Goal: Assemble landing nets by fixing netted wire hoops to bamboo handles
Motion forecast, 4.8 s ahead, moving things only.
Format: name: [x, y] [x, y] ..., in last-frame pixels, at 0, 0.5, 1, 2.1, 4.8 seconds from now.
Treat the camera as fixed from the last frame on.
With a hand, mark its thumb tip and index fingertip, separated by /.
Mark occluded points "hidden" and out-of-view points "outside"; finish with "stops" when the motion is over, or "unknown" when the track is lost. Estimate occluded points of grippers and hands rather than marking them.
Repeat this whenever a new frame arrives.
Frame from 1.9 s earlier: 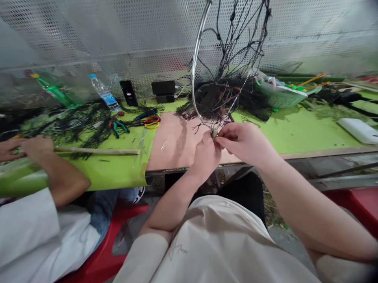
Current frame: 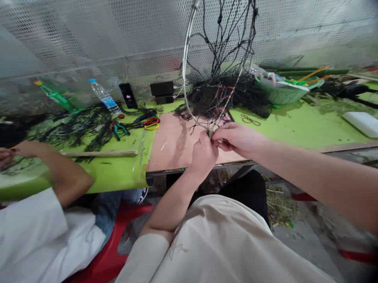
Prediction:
wire hoop with black net on a bamboo handle: [217, 67] [219, 67] [206, 64] [203, 70] hidden
green and black pliers: [119, 129] [119, 129] [119, 129] [119, 129] [113, 122]
left hand: [210, 141]/[209, 133] [212, 140]/[212, 134] [208, 135]/[205, 126] [207, 136]/[204, 129] unknown
right hand: [212, 139]/[220, 143] [216, 139]/[223, 147] [211, 134]/[220, 144] [209, 137]/[207, 137] [97, 124]/[96, 120]

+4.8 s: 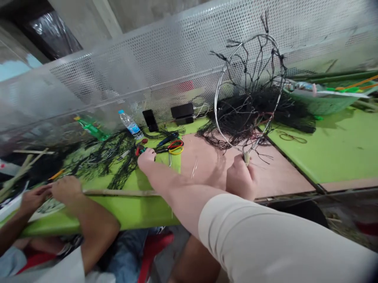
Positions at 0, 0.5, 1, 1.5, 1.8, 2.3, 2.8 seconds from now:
wire hoop with black net on a bamboo handle: hidden [223, 100] [229, 96] [236, 91] [240, 93] [241, 95] [248, 93]
green and black pliers: [141, 149] [111, 133] hidden [313, 207] [294, 196] [305, 215] [293, 196]
right hand: [129, 156]/[128, 152] [109, 160]/[120, 164] unknown

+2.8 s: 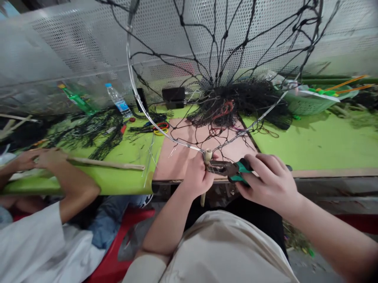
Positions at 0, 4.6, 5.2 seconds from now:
green and black pliers: [236, 171] [269, 197] [272, 225]
left hand: [212, 163]/[217, 161] [211, 160]/[208, 158] [213, 158]/[212, 156]
right hand: [236, 175]/[243, 176] [288, 219]/[271, 205] [305, 267]/[271, 230]

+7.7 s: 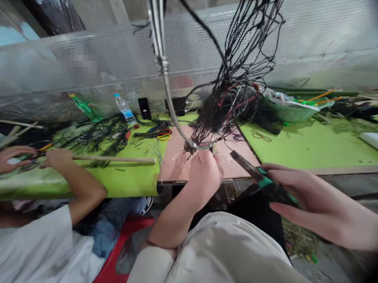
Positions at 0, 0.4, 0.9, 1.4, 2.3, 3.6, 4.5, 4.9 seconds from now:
wire hoop with black net on a bamboo handle: [216, 83] [228, 84] [233, 85] [230, 86] [218, 95] [212, 84] [205, 80] [204, 85]
green and black pliers: [266, 183] [273, 175] [260, 174] [258, 173] hidden hidden [238, 160] [247, 154]
left hand: [212, 153]/[213, 146] [211, 152]/[213, 143] [214, 150]/[213, 139] [213, 153]/[215, 145] [219, 153]/[216, 150] [211, 150]/[208, 145] [206, 146]/[205, 140] [206, 146]/[206, 141]
right hand: [268, 199]/[262, 196] [274, 188]/[280, 187] [259, 188]/[265, 184] [258, 188]/[263, 190] unknown

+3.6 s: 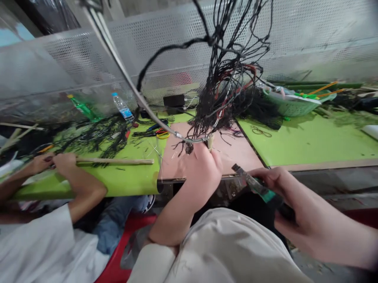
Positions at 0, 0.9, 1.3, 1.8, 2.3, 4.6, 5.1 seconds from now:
wire hoop with black net on a bamboo handle: [207, 79] [200, 75] [199, 80] [202, 79] [203, 81] [218, 87] [209, 82]
green and black pliers: hidden [237, 157] [246, 150] [247, 160] [249, 160] hidden [264, 174]
left hand: [208, 147]/[205, 142] [203, 143]/[203, 137] [204, 143]/[203, 138] [206, 143]/[206, 133] [206, 141]/[205, 132] [211, 144]/[207, 139] [208, 145]/[203, 139]

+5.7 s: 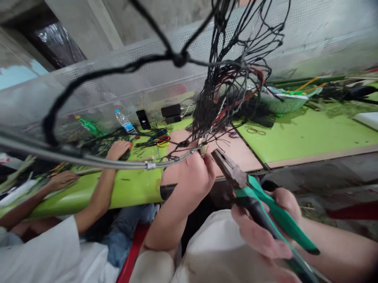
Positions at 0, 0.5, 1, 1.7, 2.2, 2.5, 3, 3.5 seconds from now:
wire hoop with black net on a bamboo handle: [204, 86] [196, 84] [192, 83] [182, 80] [192, 85] [197, 86] [196, 86] hidden
green and black pliers: [254, 197] [260, 195] [247, 170] [247, 160] [240, 156] [239, 151] stops
left hand: [203, 152]/[204, 147] [202, 147]/[199, 149] [202, 146]/[199, 148] [206, 147]/[207, 138] [207, 150]/[206, 131] stops
right hand: [279, 207]/[260, 235] [268, 227]/[257, 207] [250, 184]/[247, 176] [252, 175]/[251, 168] [249, 172]/[245, 162] [250, 166]/[245, 158] stops

